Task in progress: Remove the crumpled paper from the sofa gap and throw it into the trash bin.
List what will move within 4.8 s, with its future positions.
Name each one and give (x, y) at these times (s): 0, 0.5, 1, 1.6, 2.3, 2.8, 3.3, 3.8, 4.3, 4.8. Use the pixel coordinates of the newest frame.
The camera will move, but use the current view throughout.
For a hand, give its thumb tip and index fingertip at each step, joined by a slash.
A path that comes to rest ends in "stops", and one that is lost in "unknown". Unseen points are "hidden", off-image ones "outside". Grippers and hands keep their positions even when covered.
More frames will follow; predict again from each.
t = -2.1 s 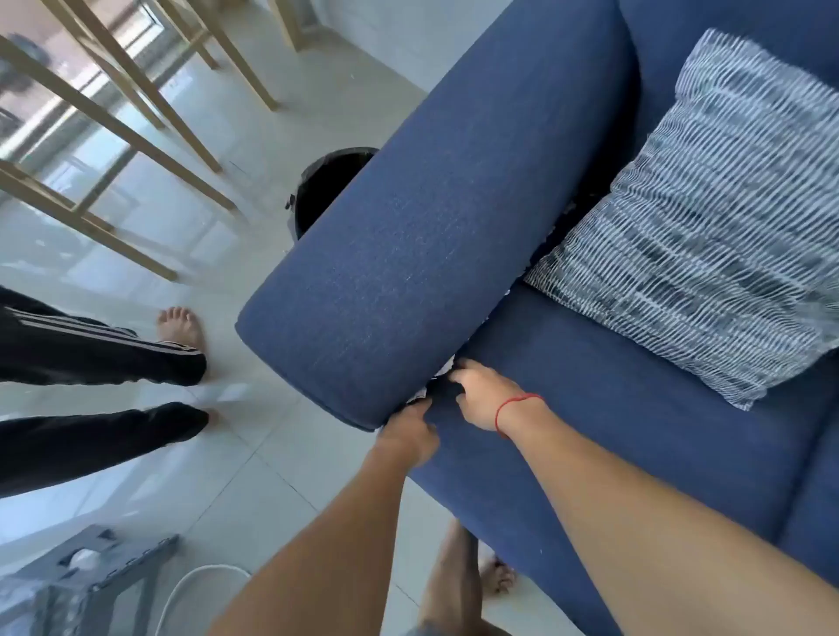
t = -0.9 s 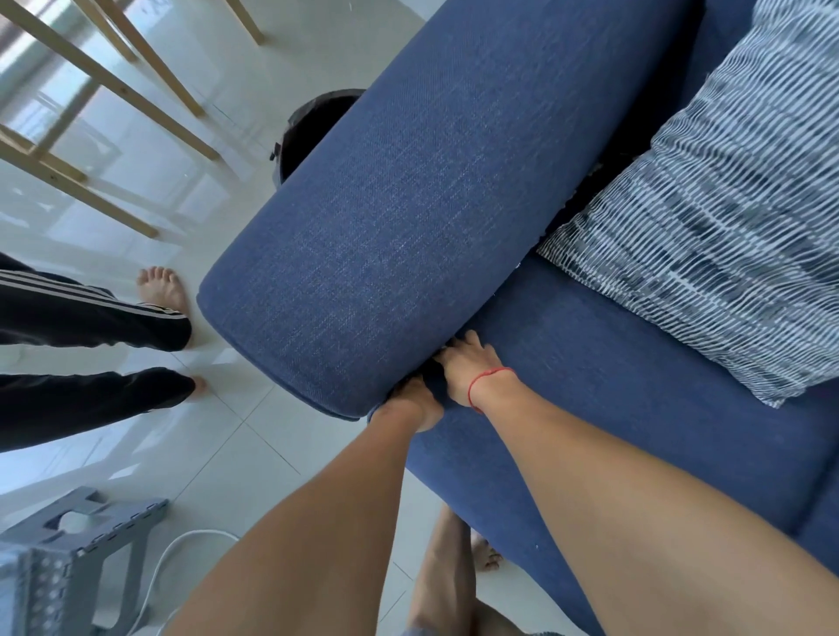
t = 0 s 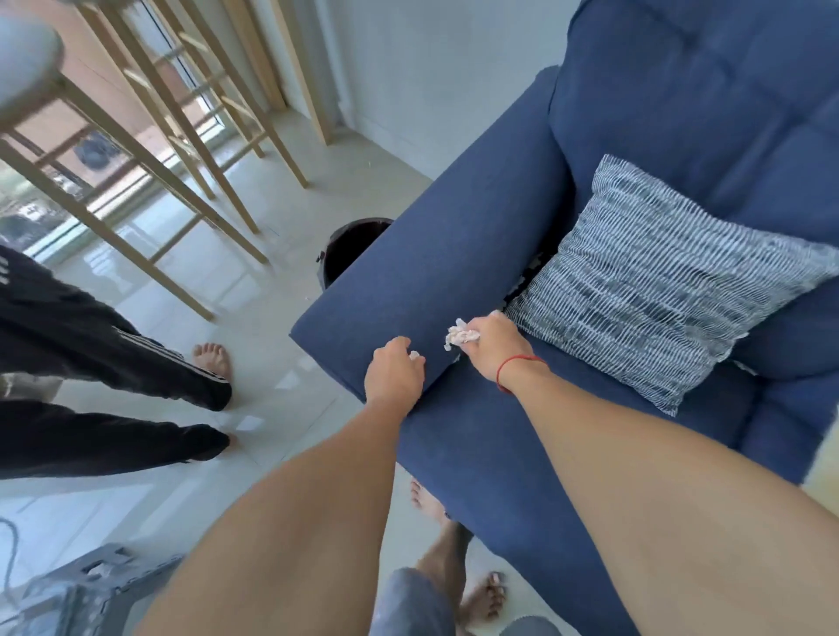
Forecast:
crumpled white paper: (460, 336) (392, 201) (354, 186) hidden hidden hidden hidden hidden hidden hidden
crumpled white paper: (414, 355) (345, 229) (330, 195) (361, 210) hidden hidden hidden hidden hidden hidden
crumpled white paper: hidden hidden hidden hidden (505, 270) (505, 270) (507, 275) (510, 280) (592, 146) (490, 32)
crumpled white paper: hidden hidden hidden hidden (474, 323) (474, 323) (475, 331) (476, 340) (524, 204) (435, 105)
left hand: (413, 357)/(416, 359) (333, 223)/(345, 221) (318, 184)/(323, 187) (354, 168)/(343, 170) (480, 343)/(479, 348) (462, 371)/(457, 348) (461, 374)/(457, 350) (466, 367)/(461, 360) (494, 236)/(498, 246) (423, 147)/(423, 148)
right hand: (465, 336)/(468, 339) (398, 202)/(396, 205) (362, 187)/(358, 188) (390, 168)/(391, 163) (524, 312)/(517, 305) (491, 361)/(466, 347) (492, 361)/(462, 342) (494, 344)/(493, 347) (526, 225)/(527, 230) (462, 132)/(467, 140)

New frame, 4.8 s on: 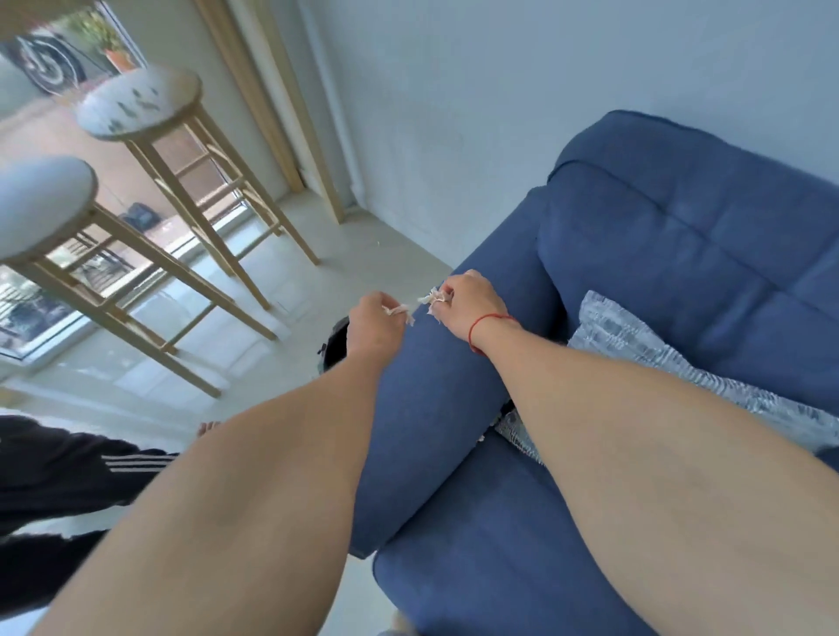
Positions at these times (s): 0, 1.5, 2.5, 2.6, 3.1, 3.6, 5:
crumpled white paper: hidden hidden (495, 416) (495, 416) (495, 416) (494, 420) (408, 300)
crumpled white paper: hidden hidden (480, 436) (480, 436) (476, 436) (474, 438) (370, 315)
left hand: (400, 312)/(400, 312) (384, 329)/(378, 326) (484, 466)/(481, 441) (481, 462)/(482, 434) (478, 462)/(481, 436) (480, 463)/(478, 435) (368, 314)/(368, 316)
right hand: (437, 299)/(444, 302) (432, 315)/(436, 300) (518, 450)/(504, 429) (514, 449)/(497, 432) (516, 440)/(494, 413) (512, 451)/(492, 416) (412, 298)/(407, 302)

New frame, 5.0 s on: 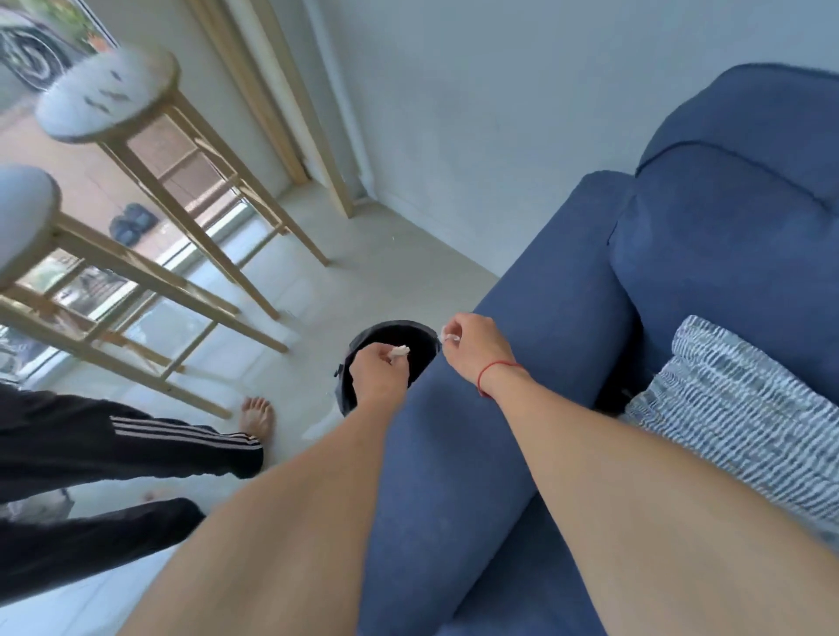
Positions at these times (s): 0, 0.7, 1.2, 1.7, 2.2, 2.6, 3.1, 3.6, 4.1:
crumpled white paper: (450, 337) (400, 374) hidden hidden hidden hidden hidden hidden hidden
crumpled white paper: (399, 351) (384, 386) hidden hidden hidden hidden hidden hidden hidden
crumpled white paper: (592, 396) (592, 396) (592, 396) (592, 396) (592, 396) (594, 398) (595, 398) (600, 414) (631, 392)
crumpled white paper: (571, 424) (571, 424) (571, 424) (571, 424) (571, 424) (573, 420) (571, 423) (585, 429) (571, 368)
left hand: (397, 354)/(397, 355) (372, 346)/(358, 343) (520, 364)/(499, 339) (594, 464)/(599, 456) (594, 454)/(590, 432) (592, 449)/(585, 418) (589, 452)/(581, 430) (587, 456)/(592, 466) (572, 395)/(583, 392)
right hand: (455, 334)/(447, 337) (419, 337)/(406, 322) (578, 360)/(569, 330) (647, 426)/(632, 395) (619, 426)/(605, 405) (609, 422)/(590, 391) (613, 423)/(602, 406) (616, 411)/(606, 401) (657, 373)/(638, 371)

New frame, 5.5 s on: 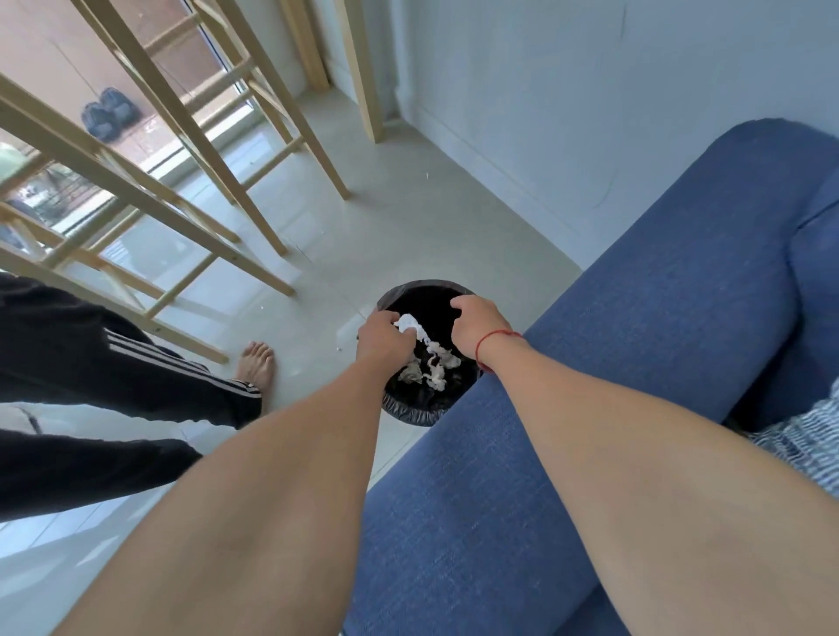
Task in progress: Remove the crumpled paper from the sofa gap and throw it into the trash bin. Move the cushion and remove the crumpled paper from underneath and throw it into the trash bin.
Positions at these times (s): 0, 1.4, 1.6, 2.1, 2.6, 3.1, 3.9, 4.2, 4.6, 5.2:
striped cushion: (806, 439) (787, 491) (774, 488) (739, 529) (718, 588) outside stops
left hand: (411, 328)/(396, 317) outside outside outside outside outside outside (803, 557)/(771, 510) (748, 469)/(746, 441) (748, 459)/(734, 421)
right hand: (468, 322)/(455, 297) outside outside outside outside outside outside outside (790, 508)/(788, 463) (758, 489)/(770, 458)

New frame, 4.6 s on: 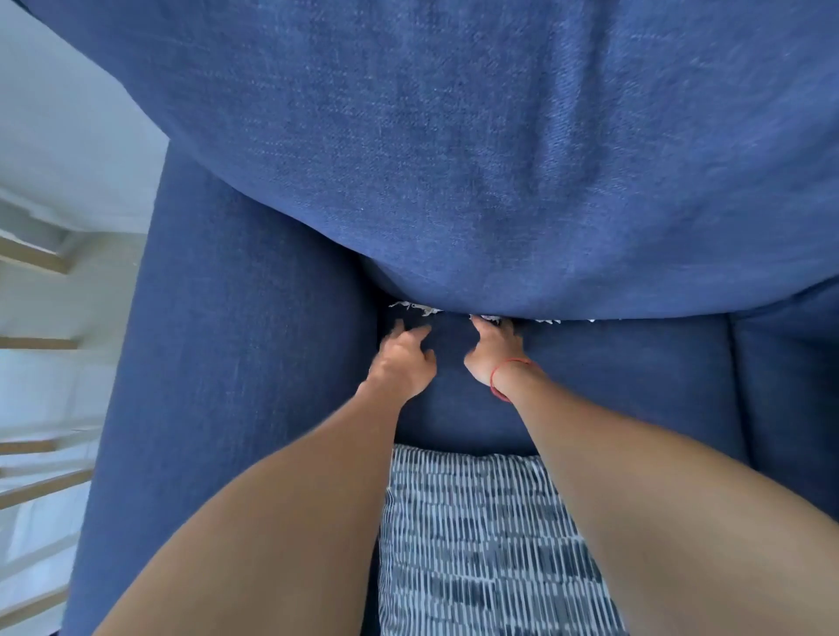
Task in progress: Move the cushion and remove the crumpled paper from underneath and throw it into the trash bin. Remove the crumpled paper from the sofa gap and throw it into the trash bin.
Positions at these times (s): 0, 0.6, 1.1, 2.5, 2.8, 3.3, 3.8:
crumpled white paper: (490, 317) (464, 327) (436, 337) (51, 487) hidden hidden hidden
left hand: (428, 349)/(426, 321) (442, 332)/(427, 303) (403, 356)/(404, 349) outside outside (315, 319)/(299, 307) (539, 352)/(515, 330)
right hand: (480, 352)/(469, 310) (472, 346)/(475, 308) (464, 335)/(447, 333) (57, 454)/(57, 443) (54, 386)/(80, 367) (389, 317)/(400, 292) (577, 367)/(576, 334)

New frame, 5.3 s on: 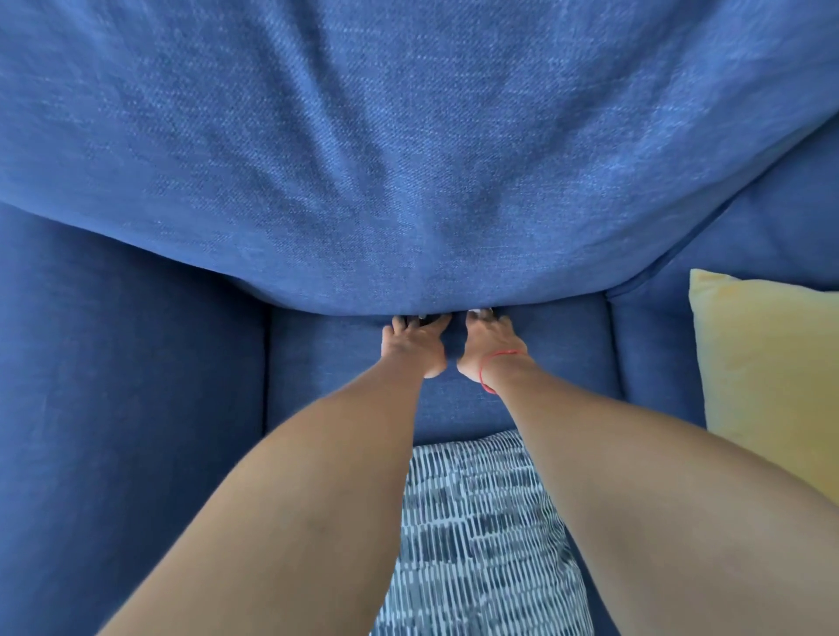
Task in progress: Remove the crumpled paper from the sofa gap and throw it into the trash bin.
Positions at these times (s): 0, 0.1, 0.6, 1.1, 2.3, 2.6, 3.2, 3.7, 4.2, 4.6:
crumpled white paper: (477, 312) (482, 313) (466, 331) (350, 388) outside hidden hidden hidden hidden hidden
crumpled white paper: (422, 317) (424, 318) (379, 347) (289, 404) outside hidden hidden hidden hidden hidden
left hand: (430, 352)/(444, 305) (439, 343)/(438, 303) (417, 337)/(425, 339) (267, 428)/(263, 369) outside outside (77, 301)/(80, 265) (545, 346)/(508, 320) (547, 330)/(533, 296) (546, 327)/(515, 307)
right hand: (475, 359)/(474, 312) (481, 362)/(475, 307) (476, 337)/(471, 324) (362, 385)/(362, 373) outside outside (269, 225)/(323, 199) (606, 342)/(601, 319) (576, 334)/(552, 290) (575, 319)/(565, 283)

